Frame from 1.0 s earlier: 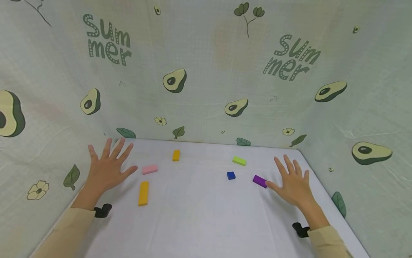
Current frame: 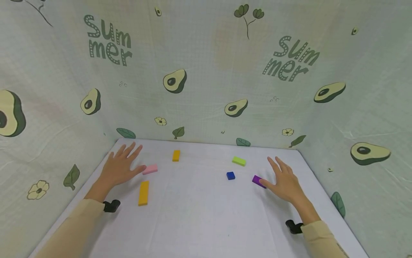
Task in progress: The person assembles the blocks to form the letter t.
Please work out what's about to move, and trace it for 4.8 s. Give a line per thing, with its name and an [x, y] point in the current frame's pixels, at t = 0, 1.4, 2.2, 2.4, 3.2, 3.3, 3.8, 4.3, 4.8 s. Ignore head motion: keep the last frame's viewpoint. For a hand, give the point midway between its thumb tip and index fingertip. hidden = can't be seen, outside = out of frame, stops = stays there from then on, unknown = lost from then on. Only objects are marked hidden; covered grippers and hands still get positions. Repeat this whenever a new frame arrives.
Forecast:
left hand: [141, 158] [151, 167] [152, 170] stops
right hand: [268, 171] [264, 174] [263, 176] [263, 176] [262, 179] [262, 180] stops

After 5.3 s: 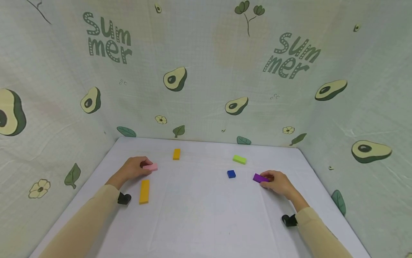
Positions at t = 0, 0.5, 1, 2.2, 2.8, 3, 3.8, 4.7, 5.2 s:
pink block: [150, 167] [151, 167] [151, 167] [163, 169] [173, 171] [177, 172] [191, 174] [199, 180] [202, 181]

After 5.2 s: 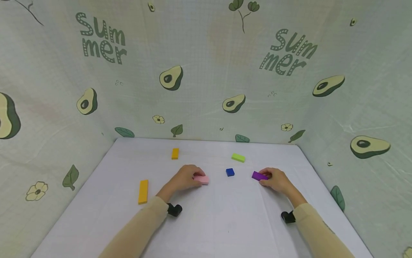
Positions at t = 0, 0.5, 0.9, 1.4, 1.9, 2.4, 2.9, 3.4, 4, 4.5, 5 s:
purple block: [259, 176] [259, 176] [259, 176] [259, 176] [259, 176] [259, 176] [259, 177] [255, 179] [246, 180] [236, 180] [230, 180]
right hand: [263, 180] [263, 180] [263, 180] [262, 180] [262, 181] [262, 180] [262, 181] [258, 182] [249, 183] [239, 184] [231, 183]

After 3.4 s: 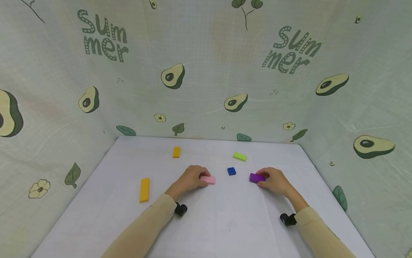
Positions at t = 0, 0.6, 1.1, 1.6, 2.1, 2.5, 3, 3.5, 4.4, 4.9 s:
purple block: [257, 178] [248, 179] [238, 179] [231, 179] [227, 180] [224, 180] stops
right hand: [260, 181] [251, 182] [240, 183] [233, 182] [228, 183] [226, 184] [224, 184] stops

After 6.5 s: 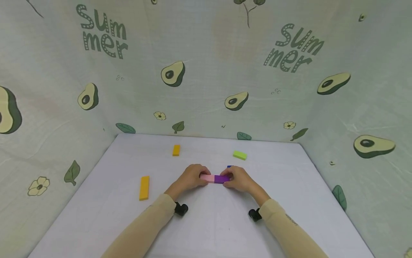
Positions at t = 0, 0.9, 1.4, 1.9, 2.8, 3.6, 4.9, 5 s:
short yellow block: [176, 150] [176, 150] [176, 150] [176, 150] [177, 151] [176, 152] [192, 158] [193, 158]
left hand: [211, 181] [209, 180] [198, 165] [182, 152] [178, 154] [176, 154] [192, 159] [194, 160]

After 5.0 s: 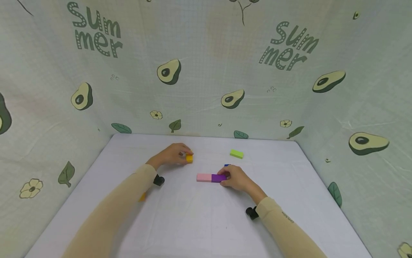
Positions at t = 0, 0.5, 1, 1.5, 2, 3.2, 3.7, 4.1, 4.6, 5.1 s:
short yellow block: [189, 158] [196, 160] [201, 162] [207, 164] [211, 165] stops
left hand: [190, 159] [197, 163] [203, 164] [208, 167] [213, 169] stops

